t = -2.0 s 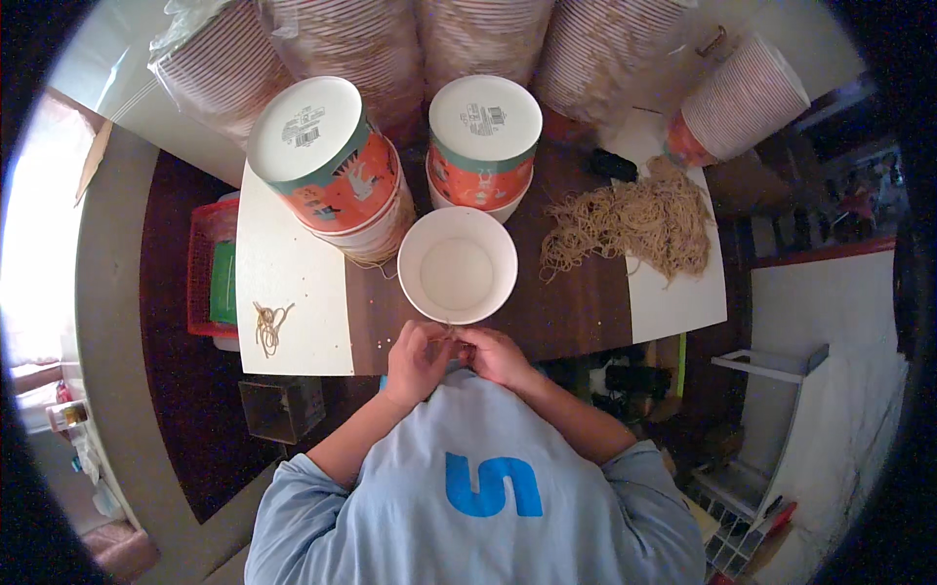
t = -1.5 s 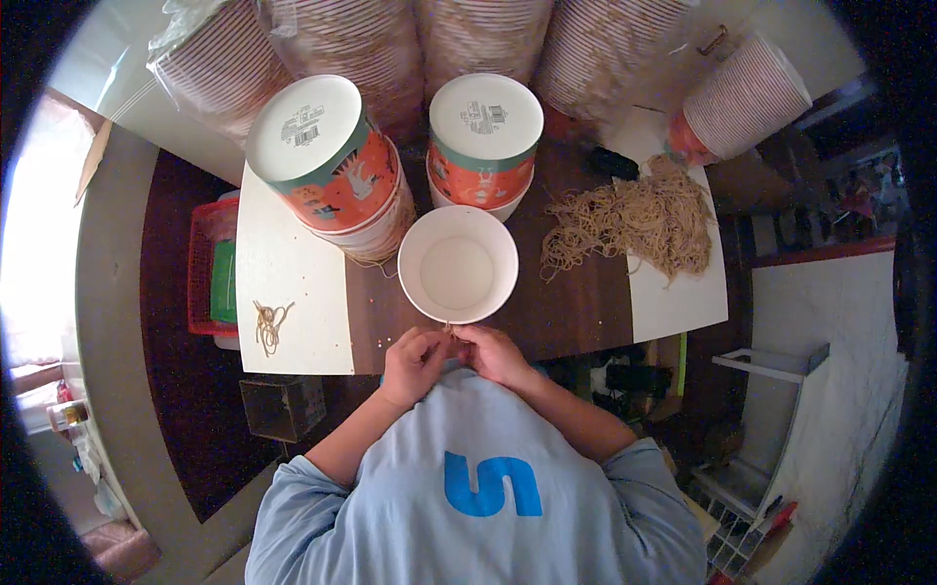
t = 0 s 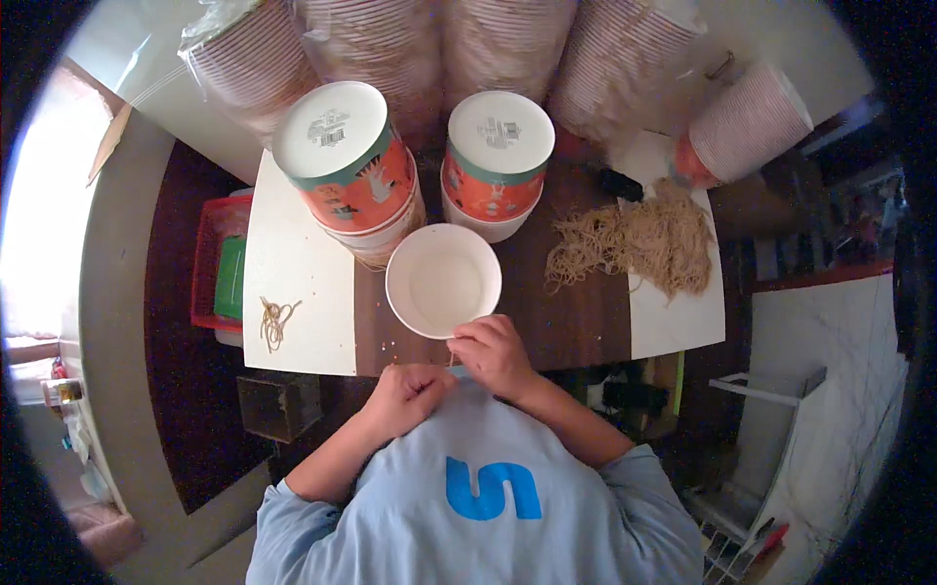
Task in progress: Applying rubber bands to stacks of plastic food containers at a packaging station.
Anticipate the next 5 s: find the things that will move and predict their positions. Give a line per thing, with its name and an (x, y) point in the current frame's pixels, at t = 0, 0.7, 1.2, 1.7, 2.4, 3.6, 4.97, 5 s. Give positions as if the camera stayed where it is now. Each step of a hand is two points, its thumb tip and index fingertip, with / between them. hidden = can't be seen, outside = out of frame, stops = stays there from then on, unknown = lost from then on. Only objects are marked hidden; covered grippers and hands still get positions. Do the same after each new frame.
open paper bucket with white interior: (444, 281) (515, 293) stops
piece of tan twine: (451, 358) (464, 344) (460, 318) (474, 306) (480, 324) (483, 332) (482, 259) (481, 259)
left hand: (445, 383)/(450, 384) (379, 350)/(384, 354) (441, 306)/(456, 304) (470, 332)/(484, 305) (458, 314)/(475, 327) (471, 333)/(477, 339) (464, 262)/(469, 254) (464, 262)/(469, 253)
right hand: (460, 354)/(454, 345) (556, 331)/(545, 310) (481, 314)/(480, 317) (470, 347)/(472, 280) (489, 325)/(488, 316) (487, 338)/(488, 330) (487, 258)/(490, 257) (487, 258)/(490, 257)

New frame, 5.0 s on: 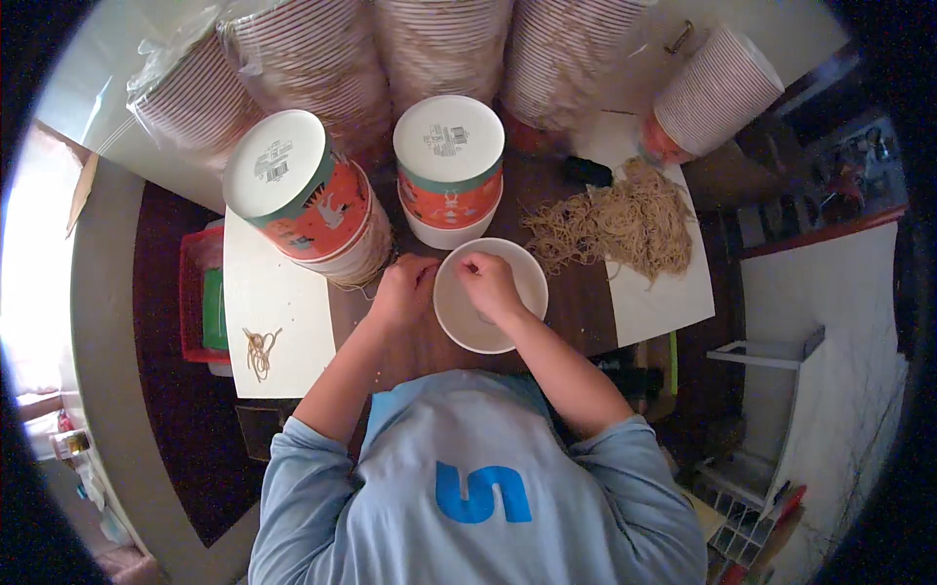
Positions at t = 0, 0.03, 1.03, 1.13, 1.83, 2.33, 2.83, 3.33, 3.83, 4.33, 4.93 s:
piece of tan twine: (451, 266) (451, 266) (446, 279) (448, 287) (448, 336) (464, 342) (447, 339) (432, 326) (448, 338) (436, 324) (431, 327)
left hand: (433, 272)/(437, 263) (432, 272)/(438, 262) (437, 282)/(444, 272) (438, 292)/(445, 285) (420, 344)/(423, 346) (427, 333)/(432, 337) (437, 327)/(440, 331) (432, 331)/(437, 336) (429, 343)/(434, 341) (427, 351)/(444, 336) (432, 346)/(442, 314)
right hand: (457, 265)/(460, 263) (456, 265)/(460, 263) (453, 276)/(455, 277) (455, 284)/(456, 287) (474, 356)/(477, 340) (487, 351)/(491, 344) (455, 350)/(457, 344) (436, 328)/(442, 325) (464, 343)/(465, 336) (451, 334)/(428, 313) (448, 338)/(435, 336)

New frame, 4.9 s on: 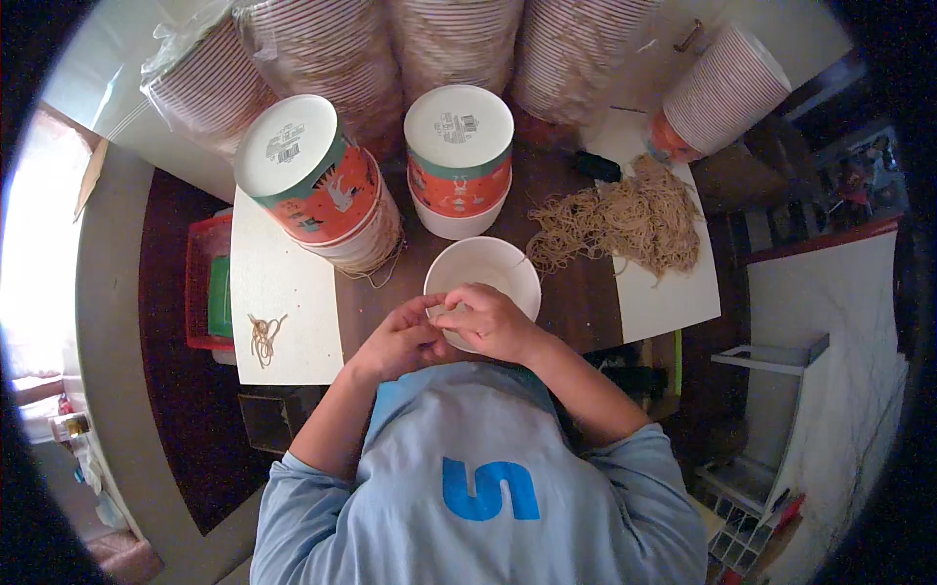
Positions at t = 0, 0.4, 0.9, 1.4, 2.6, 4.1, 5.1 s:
open paper bucket with white interior: (482, 292) (481, 293) (481, 293) (480, 290) (422, 287) stops
piece of tan twine: (436, 314) (440, 319) (443, 329) (455, 353) (429, 347) stops
left hand: (437, 334)/(448, 302) (446, 340)/(445, 311) (432, 336)/(433, 328) (443, 367)/(448, 357) (426, 357)/(424, 356) (435, 354)/(432, 351) (429, 355)/(433, 355)
right hand: (454, 326)/(441, 323) (450, 327)/(452, 321) (457, 335)/(460, 334) (476, 366)/(480, 362) (439, 354)/(429, 354) (448, 342)/(436, 341) (447, 340)/(432, 339)

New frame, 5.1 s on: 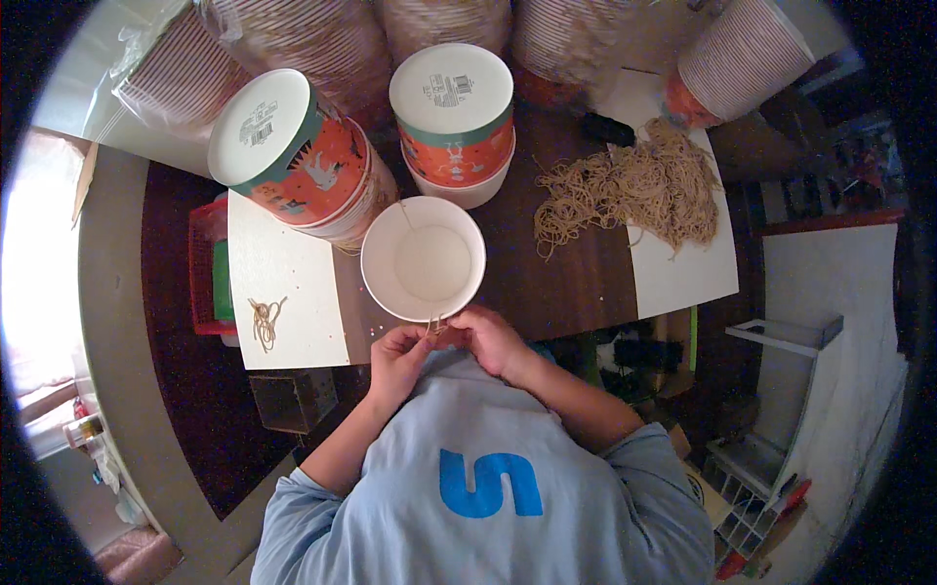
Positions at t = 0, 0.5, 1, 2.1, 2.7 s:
right hand: (450, 318)/(435, 318) (453, 322)/(447, 315) (453, 317)/(449, 315) (445, 331)/(443, 329) (449, 326)/(452, 326)

